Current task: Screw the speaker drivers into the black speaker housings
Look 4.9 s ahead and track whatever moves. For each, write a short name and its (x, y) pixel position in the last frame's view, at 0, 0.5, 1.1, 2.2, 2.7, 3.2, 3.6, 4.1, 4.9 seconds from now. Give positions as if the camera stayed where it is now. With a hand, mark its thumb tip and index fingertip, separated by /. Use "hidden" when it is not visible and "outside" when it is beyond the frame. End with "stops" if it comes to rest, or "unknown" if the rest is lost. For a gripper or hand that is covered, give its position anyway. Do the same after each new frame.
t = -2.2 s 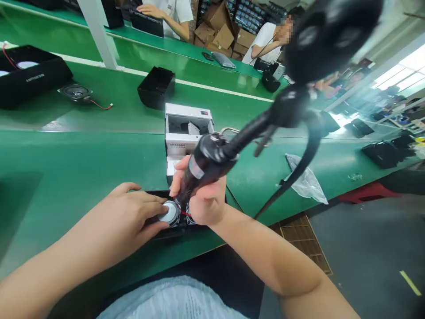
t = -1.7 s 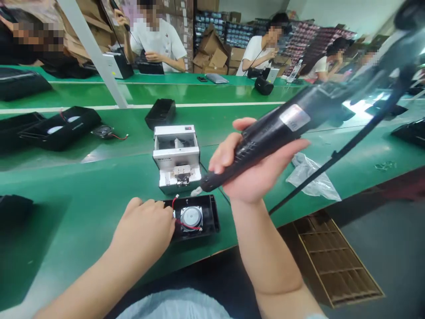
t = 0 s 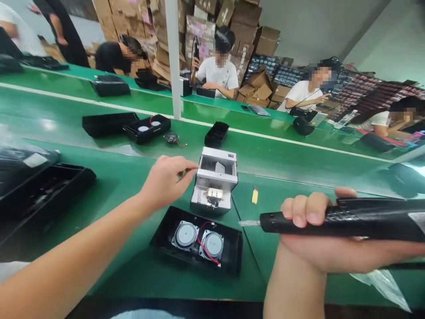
black electric screwdriver: (352, 220) (242, 203) (232, 199) hidden hidden hidden (321, 202) (270, 161) (246, 160)
black speaker housing with two drivers: (198, 241) (194, 241) (194, 240) (199, 247) (199, 247) (199, 247) (199, 247) (199, 247) (204, 255)
left hand: (193, 173)/(197, 175) (177, 221)/(190, 214) (179, 222)/(191, 214) (202, 230)/(201, 236) (203, 233)/(200, 237) (210, 217)/(212, 216) (213, 161)/(218, 162) (171, 258)/(171, 201) (184, 276)/(182, 210)
right hand: outside/(330, 193) (275, 222)/(218, 196) (261, 213)/(210, 194) unknown

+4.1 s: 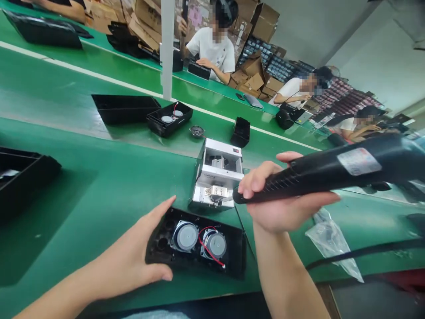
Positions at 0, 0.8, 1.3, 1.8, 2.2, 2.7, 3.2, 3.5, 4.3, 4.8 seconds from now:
black electric screwdriver: (322, 171) (284, 165) (298, 206) (354, 236) (347, 236) (327, 231) (278, 227) (228, 205) (216, 197) (219, 188)
black speaker housing with two drivers: (198, 243) (208, 255) (208, 255) stops
left hand: (170, 260)/(169, 199) (185, 277)/(182, 209) (197, 239)/(205, 224) (200, 232)/(199, 244) (194, 226)/(194, 238) (198, 231)/(191, 237) (200, 259)/(196, 214) (186, 291)/(185, 208) (189, 284)/(186, 206) (190, 281)/(187, 208)
right hand: (352, 190)/(278, 161) (311, 166)/(261, 146) unknown

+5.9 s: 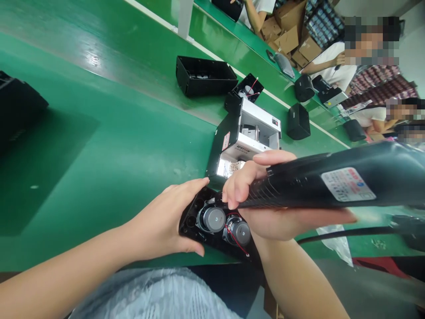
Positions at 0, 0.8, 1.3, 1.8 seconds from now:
black electric screwdriver: (322, 182) (296, 184) (327, 245) (341, 240)

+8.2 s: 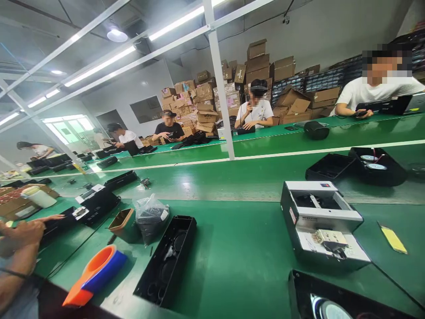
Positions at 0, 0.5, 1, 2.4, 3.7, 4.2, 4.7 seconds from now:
black electric screwdriver: hidden hidden outside (358, 230) (340, 235) (324, 238) (356, 232)
black speaker housing with two drivers: (349, 308) (349, 308) (349, 308) (343, 309) (347, 308) (352, 318) outside

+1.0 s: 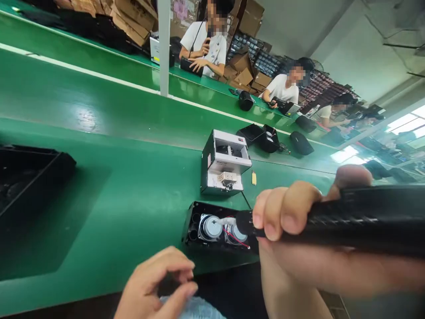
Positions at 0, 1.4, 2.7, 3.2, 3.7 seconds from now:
black electric screwdriver: (352, 220) (254, 171) (240, 175) (225, 180) (251, 172)
left hand: (191, 279)/(192, 273) (204, 246)/(194, 203) (203, 241)/(195, 201) unknown

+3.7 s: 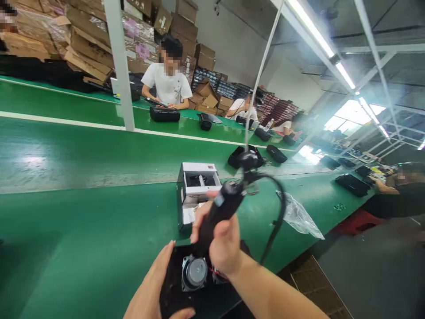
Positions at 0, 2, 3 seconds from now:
black electric screwdriver: (218, 213) (267, 299) (234, 265)
black speaker housing with two drivers: (207, 276) (208, 266) (208, 263)
left hand: (180, 293)/(172, 244) (187, 304)/(174, 260) (192, 297)/(180, 244)
right hand: (225, 221)/(210, 197) (296, 296)/(249, 265) (258, 286)/(220, 234)

